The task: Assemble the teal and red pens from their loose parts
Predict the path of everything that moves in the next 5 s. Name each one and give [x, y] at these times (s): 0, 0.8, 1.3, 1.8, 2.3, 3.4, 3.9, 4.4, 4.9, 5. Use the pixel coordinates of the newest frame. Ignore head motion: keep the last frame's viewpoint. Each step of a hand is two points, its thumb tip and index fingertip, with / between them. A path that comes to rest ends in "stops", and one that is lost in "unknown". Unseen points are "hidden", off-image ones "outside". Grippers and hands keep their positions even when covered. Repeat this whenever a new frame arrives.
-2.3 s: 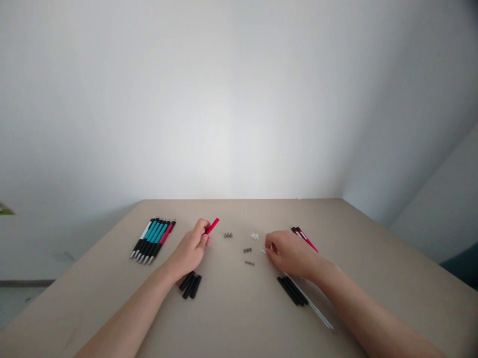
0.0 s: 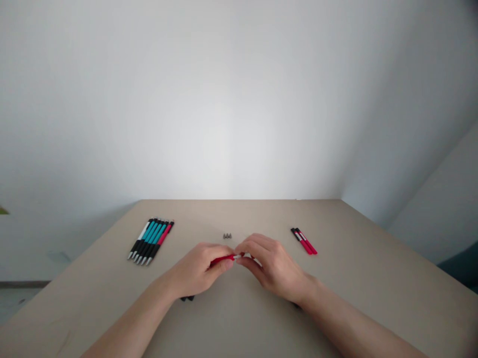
red pen barrel: [221, 260] [222, 261] [219, 242] [214, 239] [218, 241] [221, 246] [222, 249] [220, 257] stops
white ink refill: [278, 266] [278, 266] [278, 266] [278, 266] [267, 256] [254, 254] [251, 249] [249, 253] [241, 258] [241, 258]
small metal spring: [249, 266] [249, 266] [249, 266] [249, 266] [249, 266] [248, 264] [243, 253] [241, 255] hidden hidden
left hand: [232, 260]/[229, 273] [232, 263]/[230, 275] [224, 248]/[228, 253] [220, 243]/[223, 246] [223, 244]/[228, 248] [223, 247]/[230, 251] [227, 252]/[237, 247] [232, 259]/[233, 262] [237, 265]/[228, 270] [238, 265]/[228, 271]
right hand: [240, 258]/[235, 258] [235, 264]/[233, 258] [258, 234]/[253, 233] [275, 256]/[271, 259] [275, 256]/[273, 259] [254, 263]/[253, 262] [249, 253]/[247, 255] [245, 253]/[242, 256] [238, 262]/[240, 262] [239, 261]/[242, 264]

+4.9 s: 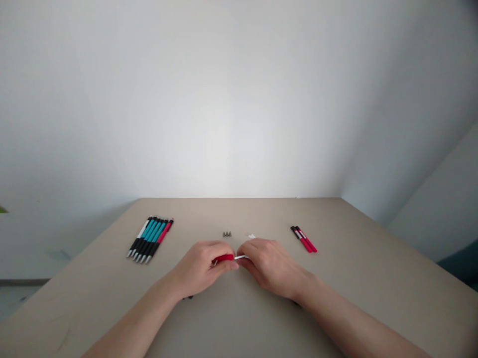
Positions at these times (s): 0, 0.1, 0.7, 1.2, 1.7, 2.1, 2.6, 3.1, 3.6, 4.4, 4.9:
red pen barrel: [222, 259] [222, 259] [210, 247] [213, 249] [216, 251] [218, 253] [216, 250] [215, 252] [218, 256] [222, 260] hidden
white ink refill: [242, 257] [242, 256] [237, 243] [237, 239] [237, 239] [232, 250] [230, 246] [230, 248] [229, 253] [233, 256] [233, 252]
small metal spring: hidden hidden hidden [250, 240] [252, 234] [250, 236] [248, 237] [247, 241] [240, 250] [236, 256] [236, 251]
left hand: [238, 264]/[229, 268] [239, 264]/[229, 270] [223, 240]/[219, 252] [218, 235]/[212, 248] [222, 239]/[216, 252] [231, 252]/[223, 263] [227, 245]/[220, 259] [226, 247]/[219, 262] [229, 254]/[226, 265] [234, 258]/[231, 269] [230, 254]/[225, 266]
right hand: [239, 260]/[241, 261] [240, 260]/[243, 262] [252, 248]/[255, 251] [256, 239]/[255, 244] [258, 234]/[256, 239] [246, 246]/[244, 249] [257, 235]/[255, 241] [253, 239]/[251, 246] [247, 248]/[241, 249] [242, 254]/[235, 256] [258, 244]/[258, 247]

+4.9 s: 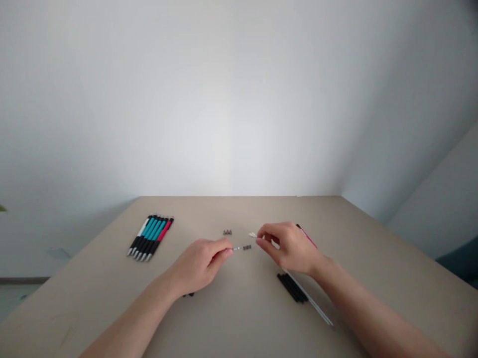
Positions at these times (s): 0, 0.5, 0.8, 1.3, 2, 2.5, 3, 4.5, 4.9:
white ink refill: [235, 249] [230, 243] [229, 242] [229, 241] [230, 242] [232, 248] [235, 252] hidden hidden
small metal spring: [237, 249] [232, 243] [230, 242] [230, 241] [231, 242] [234, 248] [237, 252] hidden hidden
slim black pen tube: [288, 288] [288, 288] [288, 288] [290, 293] [285, 294] [256, 257] [254, 251] [241, 253] [240, 250]
left hand: [231, 251]/[226, 263] [226, 247]/[217, 259] [224, 245]/[216, 258] [224, 244]/[215, 258] [225, 246]/[216, 259] [228, 249]/[219, 263] [230, 253]/[221, 268] [230, 259]/[235, 259] [230, 260]/[235, 260]
right hand: [259, 242]/[259, 244] [291, 271]/[293, 275] [293, 282]/[292, 283] [285, 283]/[287, 282] [285, 291]/[286, 290] [258, 259]/[256, 260] [252, 253]/[251, 253] [242, 259]/[236, 252] [246, 252]/[242, 252]

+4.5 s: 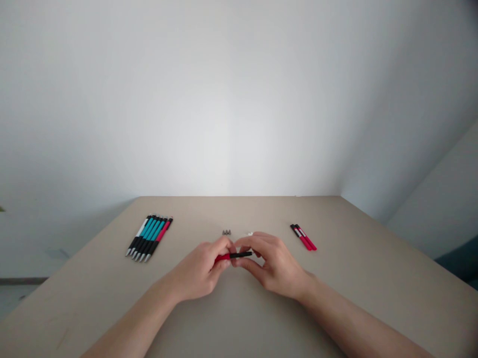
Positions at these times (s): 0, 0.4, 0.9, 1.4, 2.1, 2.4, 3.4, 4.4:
red pen barrel: [220, 259] [218, 257] [218, 257] [217, 257] [219, 258] [218, 259] [220, 258] [213, 235]
slim black pen tube: [240, 255] [239, 251] [238, 254] [236, 255] [240, 255] [236, 257] [238, 255] [227, 228]
black rubber pen grip: [196, 297] [196, 297] [196, 297] [196, 297] [196, 297] [196, 297] [196, 297] [205, 281]
left hand: [230, 260]/[234, 261] [229, 261]/[234, 261] [231, 260]/[229, 263] [232, 260]/[232, 260] [231, 257]/[229, 268] [233, 262]/[233, 262] [233, 261]/[230, 264] [225, 231]/[221, 237]
right hand: [241, 260]/[235, 253] [245, 253]/[242, 253] [245, 255]/[245, 258] [243, 255]/[245, 260] [240, 260]/[241, 261] [242, 260]/[243, 264] [241, 259]/[241, 261] [229, 337]/[204, 279]

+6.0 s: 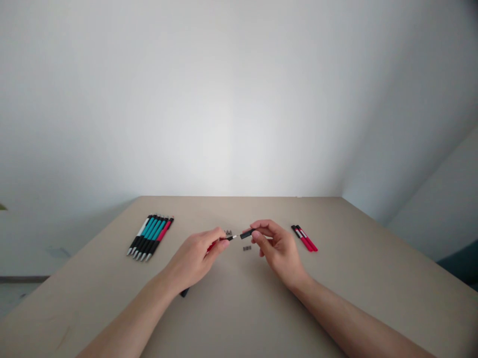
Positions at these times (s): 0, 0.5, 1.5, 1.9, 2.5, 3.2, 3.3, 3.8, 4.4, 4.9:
red pen barrel: [214, 244] [214, 244] [213, 247] [215, 252] [217, 256] [214, 253] [213, 252] stops
slim black pen tube: [228, 239] [229, 239] [229, 240] [234, 243] [235, 251] [230, 247] [229, 246] stops
black rubber pen grip: [248, 234] [245, 236] [250, 236] [247, 238] [247, 239] [247, 235] [246, 235] [248, 235] [243, 237] [240, 240]
left hand: [227, 241]/[222, 252] [225, 240]/[220, 254] [227, 242]/[216, 257] [230, 247]/[228, 258] [231, 253]/[225, 267] [229, 250]/[222, 263] [228, 249]/[221, 263] [228, 247]/[220, 262] [225, 249]/[229, 251] [223, 248]/[234, 238]
right hand: [253, 232]/[251, 229] [251, 235]/[251, 236] [254, 234]/[241, 229] [246, 242]/[238, 238] [251, 238]/[239, 237] [250, 235]/[248, 231] [250, 235]/[249, 232] [251, 236]/[251, 232] [248, 239]/[246, 236] [246, 241]/[243, 240]

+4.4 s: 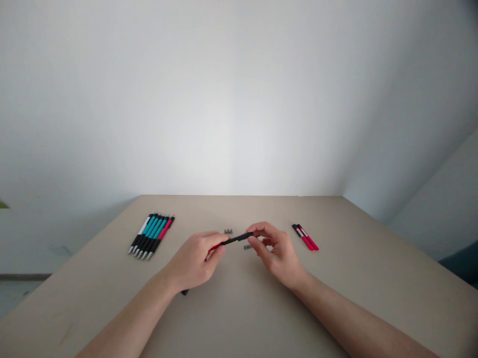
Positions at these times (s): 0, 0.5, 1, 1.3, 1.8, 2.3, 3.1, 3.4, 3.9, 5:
black rubber pen grip: [245, 236] [241, 238] [238, 245] [236, 247] [236, 248] [235, 250] [235, 246] [232, 244] [228, 238] [225, 237]
left hand: [226, 248]/[231, 250] [225, 247]/[235, 237] [228, 251]/[235, 243] [227, 251]/[235, 248] [228, 252]/[237, 249] [228, 253]/[238, 250] [234, 252]/[232, 252] [231, 247]/[229, 253] [226, 242]/[223, 252] [223, 242]/[228, 246]
right hand: [250, 237]/[247, 235] [247, 239]/[244, 239] [241, 245]/[240, 248] [239, 246]/[240, 252] [238, 246]/[244, 258] [239, 246]/[246, 261] [255, 228]/[250, 252] [261, 221]/[257, 246] [271, 215]/[270, 235] [248, 248]/[241, 246]

